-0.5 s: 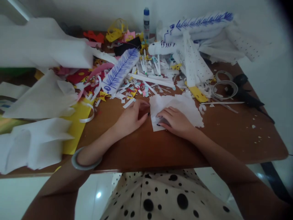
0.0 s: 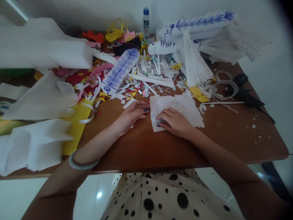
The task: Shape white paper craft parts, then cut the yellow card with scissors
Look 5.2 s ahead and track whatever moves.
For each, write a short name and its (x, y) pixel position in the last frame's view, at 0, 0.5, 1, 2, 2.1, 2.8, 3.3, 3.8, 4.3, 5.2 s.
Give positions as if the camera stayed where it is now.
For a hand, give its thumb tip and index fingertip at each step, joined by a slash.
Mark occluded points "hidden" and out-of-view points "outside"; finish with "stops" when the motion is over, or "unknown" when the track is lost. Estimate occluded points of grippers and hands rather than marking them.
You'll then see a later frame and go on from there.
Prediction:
left hand: (146, 111)/(147, 106) (155, 121)/(155, 108) (157, 122)/(154, 106) (158, 123)/(161, 124) (157, 123)/(161, 123) (158, 122)/(160, 123) (157, 118)/(154, 121) (157, 120)/(150, 125) (157, 122)/(156, 121) (157, 124)/(159, 125)
right hand: (159, 124)/(158, 121) (162, 120)/(163, 119) (163, 119)/(160, 115) (165, 121)/(159, 121) (165, 121)/(159, 121) (166, 121)/(157, 118) (166, 122)/(154, 117) (162, 124)/(155, 117) (164, 121)/(158, 116) (165, 121)/(160, 120)

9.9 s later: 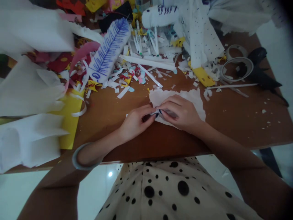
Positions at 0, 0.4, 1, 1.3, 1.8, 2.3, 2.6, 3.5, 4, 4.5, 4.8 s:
white paper sheet with torn edges: (179, 98) (179, 98) (179, 98) (179, 102) (179, 110) (180, 103) (175, 95) (171, 95) (171, 94) (171, 92) (174, 91)
left hand: (155, 116)/(158, 117) (155, 116)/(158, 117) (155, 116)/(158, 118) (155, 117)/(161, 115) (152, 117)/(156, 98) (150, 113)/(152, 96) (143, 113)/(152, 103) (143, 113)/(155, 107) (153, 117)/(154, 109) (152, 121)/(155, 119) (152, 121)/(155, 115)
right hand: (163, 111)/(159, 112) (162, 112)/(158, 111) (162, 112)/(159, 112) (166, 106)/(163, 107) (202, 75)/(198, 72) (158, 123)/(158, 114) (168, 110)/(166, 112) (160, 112)/(160, 113) (158, 114)/(159, 110) (161, 108)/(162, 107) (161, 105)/(162, 105)

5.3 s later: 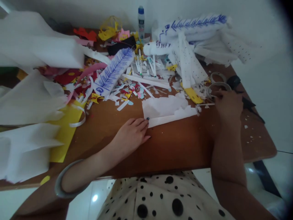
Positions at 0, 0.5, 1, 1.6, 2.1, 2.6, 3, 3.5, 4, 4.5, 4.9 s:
white paper sheet with torn edges: (168, 110) (169, 110) (169, 112) (170, 104) stops
larger white tape roll: (219, 90) (221, 90) (233, 78) (157, 107) (159, 106) (156, 112) (156, 114) (156, 119) (156, 122) (219, 96) (211, 95)
small piece of white tape: hidden hidden hidden hidden hidden hidden hidden hidden (151, 130) (154, 114) (157, 112)
left hand: (149, 135)/(148, 127) (149, 130)/(147, 128) (148, 130)/(148, 127) (142, 120)/(146, 104) (145, 126)/(152, 115) (149, 124)/(148, 120) (149, 122)/(150, 121) (152, 127)/(150, 127) (152, 135)/(150, 137) (148, 119)/(152, 114) (145, 122)/(155, 111)
right hand: (217, 97)/(215, 94) (217, 95)/(215, 94) (227, 91)/(224, 83) (163, 120)/(159, 118) (162, 119)/(160, 116) (158, 123)/(156, 120) (157, 122)/(153, 120) (159, 124)/(155, 124) (159, 126)/(156, 129) (218, 89)/(216, 88) (181, 101)/(179, 97)

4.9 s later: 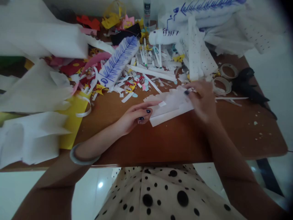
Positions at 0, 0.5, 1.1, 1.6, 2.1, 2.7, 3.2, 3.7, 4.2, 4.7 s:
white paper sheet with torn edges: (171, 105) (170, 102) (175, 99) (175, 99) (175, 99) (171, 99) (171, 99) (172, 101) (171, 103) (171, 103)
small piece of white tape: (162, 104) (165, 107) (158, 99) (157, 101) (156, 106) (159, 112) (158, 113) hidden hidden hidden
left hand: (150, 113)/(160, 103) (152, 116)/(163, 109) (149, 111)/(155, 98) (150, 111)/(157, 101) (151, 111)/(156, 106) (154, 116)/(162, 112) (153, 113)/(156, 111) (150, 111)/(149, 112) (150, 114)/(149, 114) (150, 115)/(148, 114)
right hand: (188, 92)/(186, 88) (168, 108)/(167, 110) (166, 115)/(158, 102) (162, 120)/(156, 101) (165, 114)/(161, 98) (166, 111)/(164, 111) (164, 113)/(163, 113) (163, 120)/(162, 117) (161, 124)/(160, 123) (161, 123)/(160, 123)

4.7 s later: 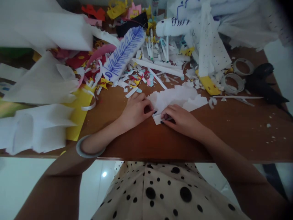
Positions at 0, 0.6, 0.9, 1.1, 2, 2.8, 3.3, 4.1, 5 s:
white paper sheet with torn edges: (176, 100) (176, 100) (176, 100) (176, 100) (173, 111) (172, 106) (172, 107) (169, 97) (169, 100)
left hand: (154, 111)/(151, 110) (154, 112)/(148, 106) (154, 108)/(149, 101) (153, 108)/(149, 100) (158, 115)/(161, 115) (157, 107)/(155, 111) (157, 109)/(154, 113) (152, 98)/(150, 108) (159, 113)/(158, 108)
right hand: (165, 120)/(164, 120) (165, 121)/(163, 120) (165, 121)/(164, 120) (165, 121)/(163, 120) (174, 104)/(171, 98) (180, 99)/(180, 102) (178, 101)/(178, 103) (166, 116)/(161, 111) (166, 117)/(162, 107)

